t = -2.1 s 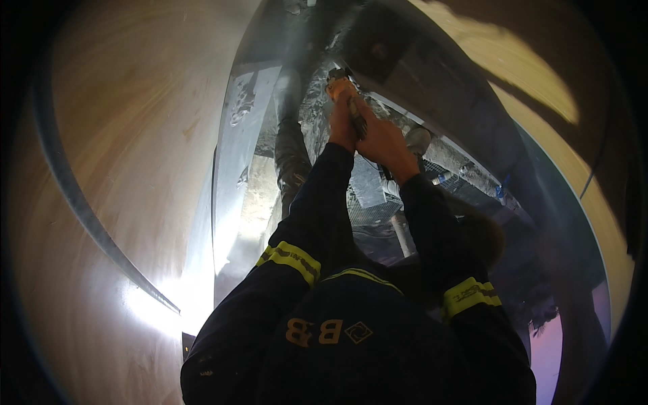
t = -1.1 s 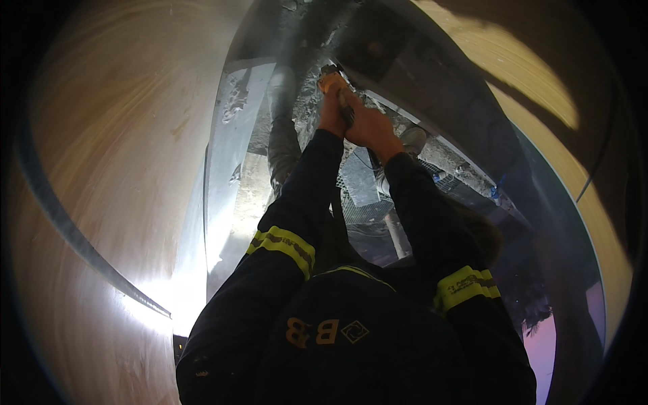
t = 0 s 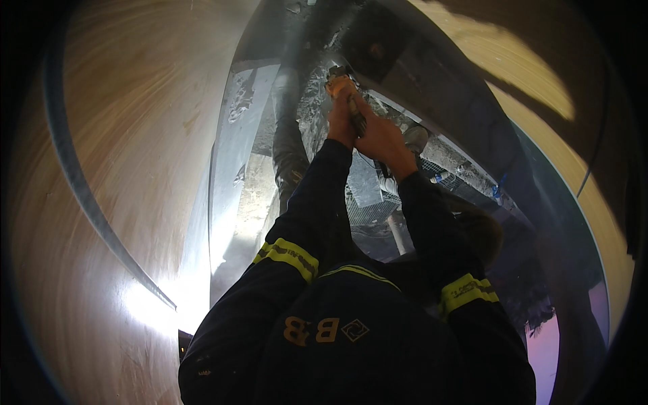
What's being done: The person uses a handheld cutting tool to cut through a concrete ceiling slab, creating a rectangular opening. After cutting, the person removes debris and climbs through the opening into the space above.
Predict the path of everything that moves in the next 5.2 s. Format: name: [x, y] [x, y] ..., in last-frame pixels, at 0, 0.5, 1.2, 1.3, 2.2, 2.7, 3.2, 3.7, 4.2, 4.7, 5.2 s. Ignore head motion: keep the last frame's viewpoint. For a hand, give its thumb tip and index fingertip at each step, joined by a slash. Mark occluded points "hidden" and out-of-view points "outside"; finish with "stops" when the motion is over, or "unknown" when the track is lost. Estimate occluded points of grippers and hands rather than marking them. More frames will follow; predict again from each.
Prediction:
right hand: [359, 140]/[359, 96] [359, 139]/[359, 95] [363, 144]/[366, 100] [361, 145]/[362, 100] [355, 137]/[357, 92] [351, 131]/[353, 89] [350, 129]/[354, 89] [358, 144]/[362, 100] [357, 140]/[358, 96] [350, 132]/[356, 89] [360, 144]/[362, 99]

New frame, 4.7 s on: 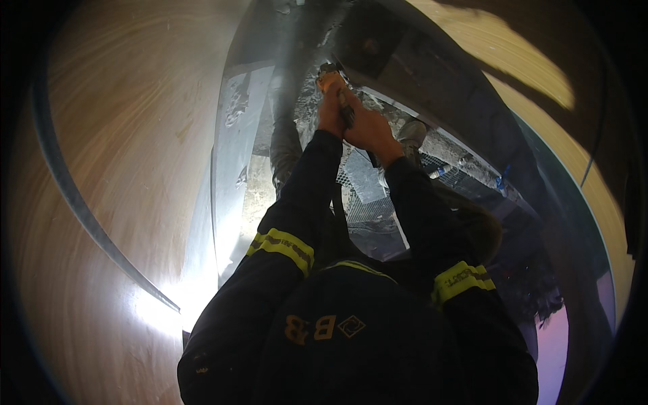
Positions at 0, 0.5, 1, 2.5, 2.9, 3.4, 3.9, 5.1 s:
right hand: [344, 131]/[348, 87] [354, 142]/[353, 96] [344, 129]/[345, 86] [347, 132]/[348, 90] [344, 127]/[346, 85] [352, 131]/[351, 90] [355, 137]/[355, 94] [350, 133]/[353, 93]

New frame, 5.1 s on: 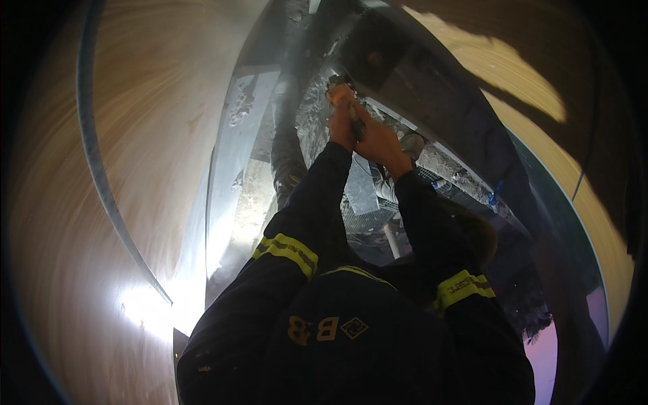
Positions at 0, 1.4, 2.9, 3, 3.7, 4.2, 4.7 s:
orange angle grinder: [344, 102] [348, 109] [336, 98] [335, 98] [332, 95] [335, 92] [321, 88]
left hand: [343, 96]/[351, 100] [346, 102]/[355, 106] [335, 91]/[345, 95] [333, 90]/[343, 94] [332, 86]/[341, 89] [332, 85]/[342, 87] [318, 81]/[331, 83]
right hand: [352, 141]/[357, 102] [354, 147]/[360, 108] [345, 135]/[347, 97] [345, 136]/[346, 96] [333, 125]/[342, 94] [333, 120]/[341, 92] [328, 121]/[330, 86]

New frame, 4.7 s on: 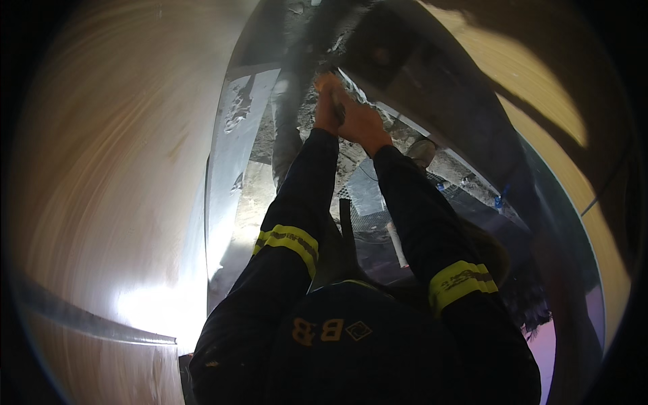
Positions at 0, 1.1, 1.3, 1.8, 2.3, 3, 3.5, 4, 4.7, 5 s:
orange angle grinder: [329, 91] [335, 183] [382, 223] [453, 249] [424, 189] [432, 181] [424, 177] stops
left hand: [326, 82]/[340, 84] [323, 169]/[330, 159] [314, 161]/[319, 158] [270, 182]/[264, 163] [298, 191]/[307, 168] [303, 192]/[314, 169] [304, 195]/[312, 171] [298, 195]/[307, 168] [294, 187]/[302, 162] [290, 183]/[296, 157]
right hand: [336, 128]/[340, 89] [297, 216]/[308, 192] [326, 237]/[333, 220] [431, 232]/[426, 230] [406, 173]/[403, 173] [412, 160]/[411, 172] [399, 179]/[407, 171] [410, 174]/[409, 172] [360, 267]/[356, 267] [337, 318]/[333, 314]

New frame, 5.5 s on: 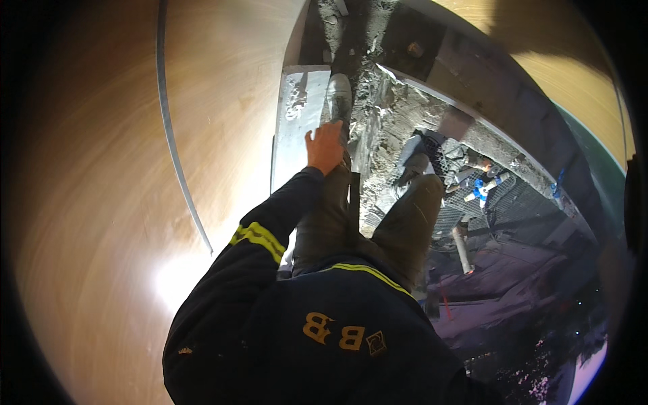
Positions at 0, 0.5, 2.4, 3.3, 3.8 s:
left hand: [334, 144]/[336, 122] [170, 333]/[141, 337] [273, 278]/[264, 274] [389, 252]/[386, 246] [392, 256]/[389, 251]
right hand: [404, 296]/[403, 294] [450, 266]/[447, 264] [428, 237]/[431, 227] [441, 211]/[440, 206] [471, 148]/[468, 144]

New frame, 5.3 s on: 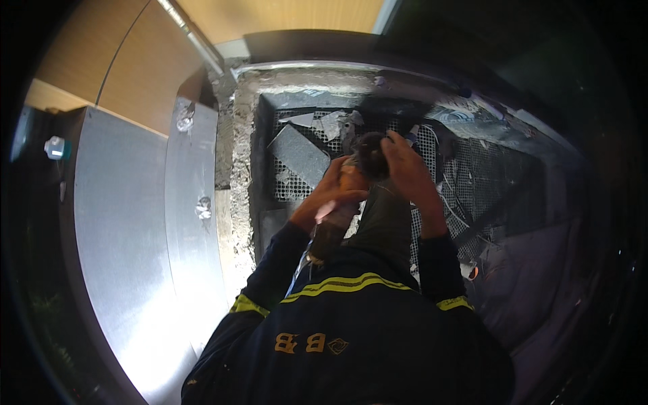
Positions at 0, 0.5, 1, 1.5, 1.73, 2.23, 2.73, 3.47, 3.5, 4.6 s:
orange angle grinder: [349, 184] [415, 192] [427, 197] [425, 194] [424, 193] [423, 189] [432, 228] [432, 258] [430, 262] [390, 302]
left hand: [362, 195]/[353, 159] [429, 194]/[417, 170] [434, 201]/[420, 176] [417, 172]/[412, 167] [419, 177]/[419, 176] [423, 187]/[412, 165] [433, 227]/[430, 203] [434, 260]/[439, 248] [431, 262]/[436, 250] [386, 307]/[397, 302]
right hand: [388, 145]/[392, 135] [433, 159]/[439, 151] [443, 168]/[441, 165] [429, 161]/[428, 154] [457, 175]/[453, 169] [414, 269]/[413, 270] [389, 291]/[386, 292] [345, 330]/[342, 328] [345, 333]/[342, 331] [348, 366]/[348, 364]

